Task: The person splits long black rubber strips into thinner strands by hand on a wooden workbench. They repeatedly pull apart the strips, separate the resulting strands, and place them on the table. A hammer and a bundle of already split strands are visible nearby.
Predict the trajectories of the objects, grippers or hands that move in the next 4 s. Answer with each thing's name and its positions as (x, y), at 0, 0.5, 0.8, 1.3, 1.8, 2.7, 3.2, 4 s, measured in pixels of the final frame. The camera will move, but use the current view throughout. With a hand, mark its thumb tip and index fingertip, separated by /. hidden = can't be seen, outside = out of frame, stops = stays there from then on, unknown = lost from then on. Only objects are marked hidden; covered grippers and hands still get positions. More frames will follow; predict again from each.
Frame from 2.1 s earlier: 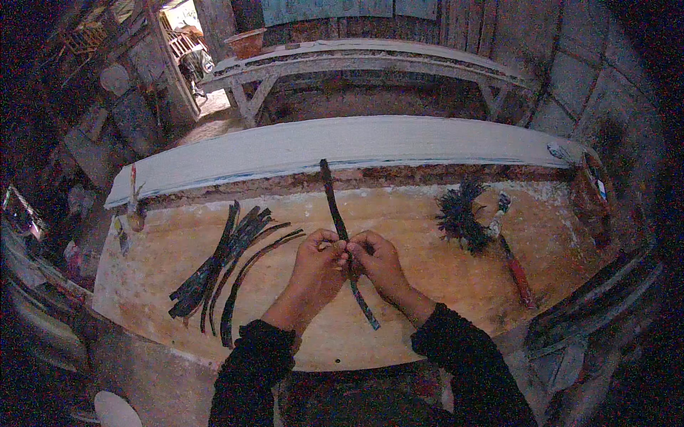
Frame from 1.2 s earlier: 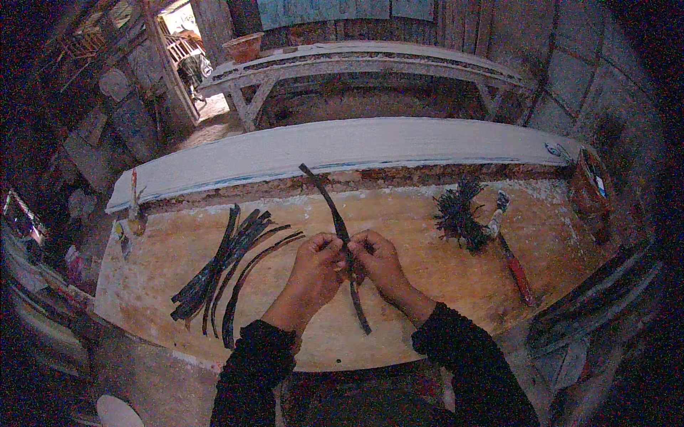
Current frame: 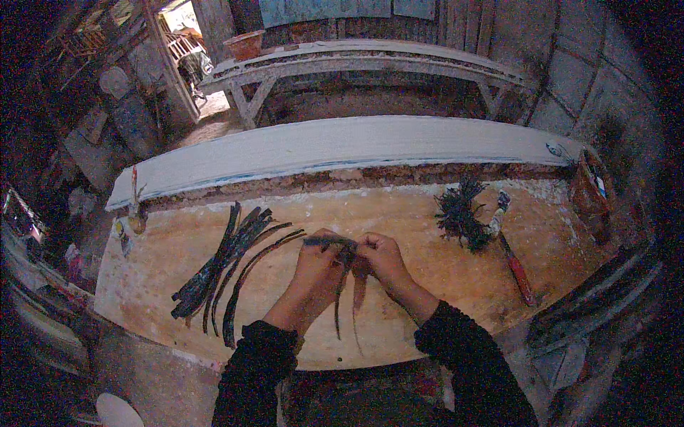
black rubber strip: (348, 251) (353, 246) (351, 246) (343, 252) (348, 247) (352, 241) (346, 239) (339, 233)
left hand: (344, 243)/(342, 238) (354, 254)/(345, 232) (348, 249)/(342, 230) (339, 240)/(331, 221) (348, 247)/(334, 221) (352, 248)/(350, 243) (343, 244)/(339, 244) (338, 241)/(333, 243)

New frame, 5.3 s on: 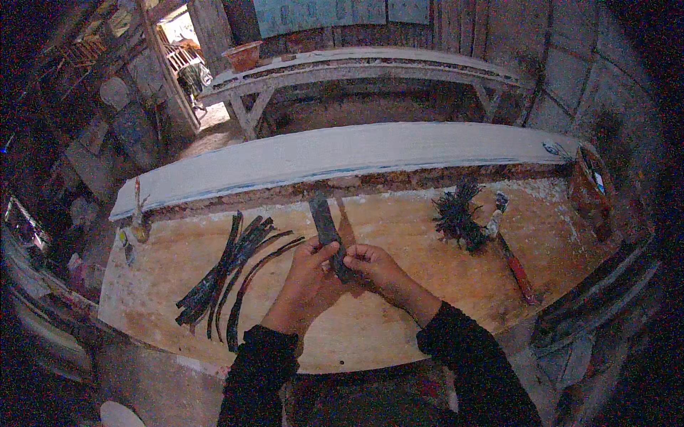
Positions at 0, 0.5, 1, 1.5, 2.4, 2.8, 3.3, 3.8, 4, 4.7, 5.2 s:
black rubber strip: (330, 240) (323, 247) (306, 260) (315, 271) (350, 286) (356, 277) (349, 275) (346, 263) (346, 263) (351, 265) (316, 250)
left hand: (337, 244)/(340, 245) (327, 240)/(332, 246) (284, 222)/(295, 227) (280, 220)/(291, 225) (320, 232)/(337, 242) (351, 253)/(348, 257) (340, 245)/(339, 251) (353, 255)/(349, 253) (353, 256)/(349, 256) (357, 256)/(360, 253) (293, 227)/(300, 228)
right hand: (344, 258)/(344, 263) (339, 270)/(343, 275) (351, 309)/(356, 305) (377, 328)/(376, 328) (343, 262)/(350, 269) (354, 245)/(360, 254) (351, 258)/(355, 262) (353, 257)/(359, 261) (356, 257)/(362, 261) (357, 260)/(364, 260) (368, 248)/(374, 246)

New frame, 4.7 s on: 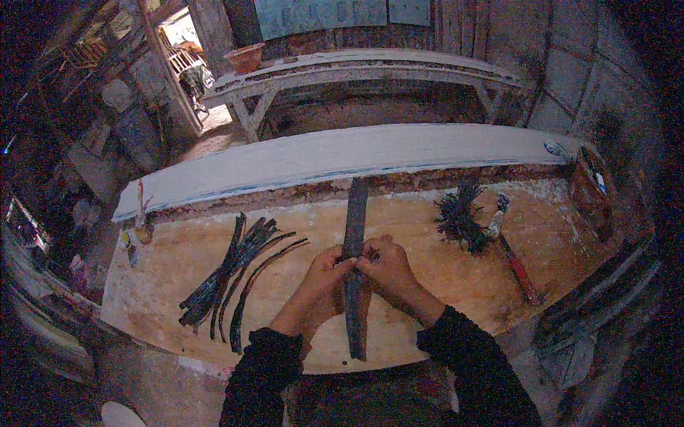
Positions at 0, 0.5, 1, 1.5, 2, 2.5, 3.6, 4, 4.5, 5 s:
black rubber strip: (352, 266) (317, 250) (229, 250) (201, 265) (277, 244) (338, 256) (346, 261) stops
thin black rubber strand: hidden (362, 244) (385, 240) (408, 245) (405, 261) (389, 282) (399, 266) stops
left hand: (357, 256)/(360, 254) (294, 228)/(302, 229) (200, 233)/(207, 229) (175, 246)/(177, 244) (272, 223)/(280, 225) (339, 247)/(346, 242) (350, 252)/(345, 250) (353, 254)/(349, 255) (350, 261)/(349, 256) (353, 260)/(350, 253)
right hand: (358, 261)/(365, 261) (369, 249)/(375, 246) (388, 234)/(395, 235) (406, 223)/(414, 225) (396, 236)/(397, 237) (364, 265)/(371, 266) (351, 259)/(351, 258) (355, 256)/(358, 261) (356, 264)/(361, 260) (356, 264)/(360, 261)

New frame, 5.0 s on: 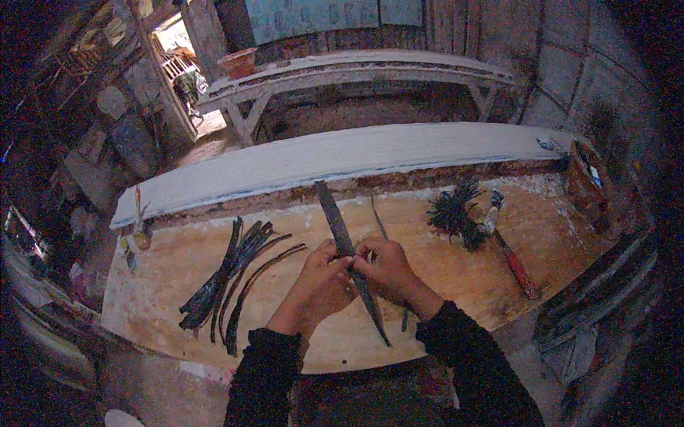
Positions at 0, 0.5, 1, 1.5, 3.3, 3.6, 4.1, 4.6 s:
black rubber strip: (351, 260) (351, 266) (327, 255) (205, 258) (353, 264) (352, 260) (283, 237) (190, 233)
thin curved black rubber strand: hidden hidden (364, 246) (375, 242) (378, 249) stops
thin black rubber strand: hidden hidden hidden hidden hidden hidden (351, 238) (389, 242)
left hand: (353, 257)/(350, 250) (349, 255)/(350, 253) (299, 245)/(305, 240) (180, 247)/(180, 247) (349, 257)/(344, 254) (349, 255)/(348, 252) (265, 230)/(274, 232) (185, 235)/(191, 234)
right hand: (356, 262)/(360, 259) (355, 255)/(357, 261) (365, 251)/(371, 248) (376, 244)/(383, 241) (353, 263)/(360, 265) (355, 257)/(363, 257) (373, 246)/(380, 244) (383, 233)/(391, 235)

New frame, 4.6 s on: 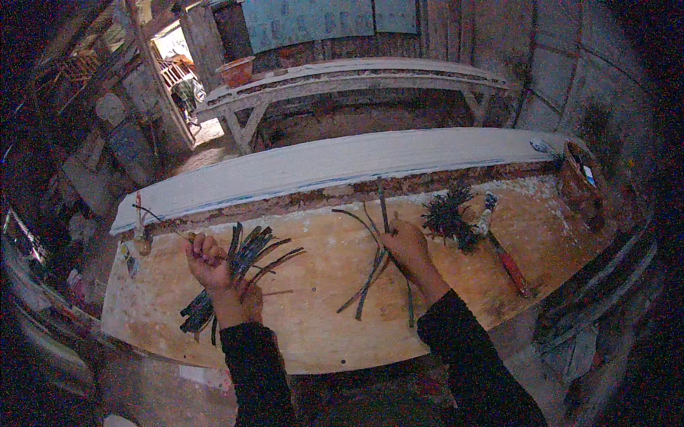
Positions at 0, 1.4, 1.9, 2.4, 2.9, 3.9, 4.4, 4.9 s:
black rubber strip: (190, 239) (336, 248) (337, 230) (348, 221) (333, 214) (334, 222) (316, 224) (311, 226)
thin black rubber strand: (387, 246) (377, 269) stops
left hand: (185, 240)/(191, 240) (318, 248)/(314, 244) (305, 246)/(306, 240) (311, 255)/(304, 249) (336, 249)/(336, 253) stops
right hand: (381, 237)/(388, 238) (361, 246)/(361, 259) (397, 212)/(394, 209) (418, 203)/(417, 192) (352, 251)/(353, 250) (347, 262)/(350, 260) (346, 257)/(345, 253) (345, 269)/(345, 261)

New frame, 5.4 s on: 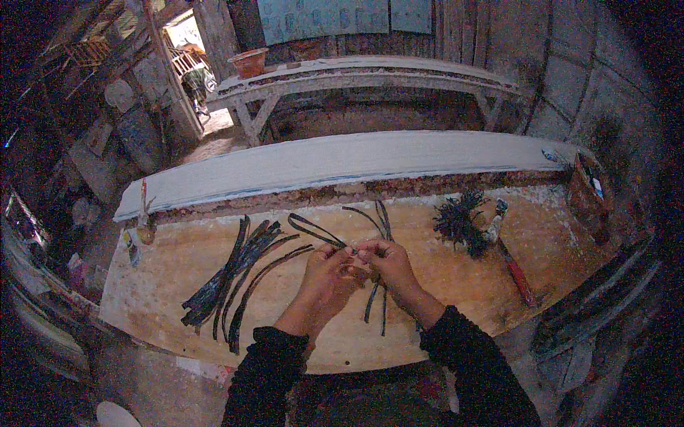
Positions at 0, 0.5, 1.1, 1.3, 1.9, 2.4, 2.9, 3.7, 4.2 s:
black rubber strip: (317, 231) (318, 235) (347, 227) (349, 228) (367, 244) (358, 263) (365, 243) (357, 246) (354, 253)
left hand: (349, 249)/(349, 253) (351, 250)/(348, 251) (352, 252)/(345, 253) (352, 252)/(348, 253) (354, 254)/(351, 253) (356, 263)/(354, 253) (353, 260)/(346, 239) (354, 263)/(348, 254) (349, 256)/(349, 251)

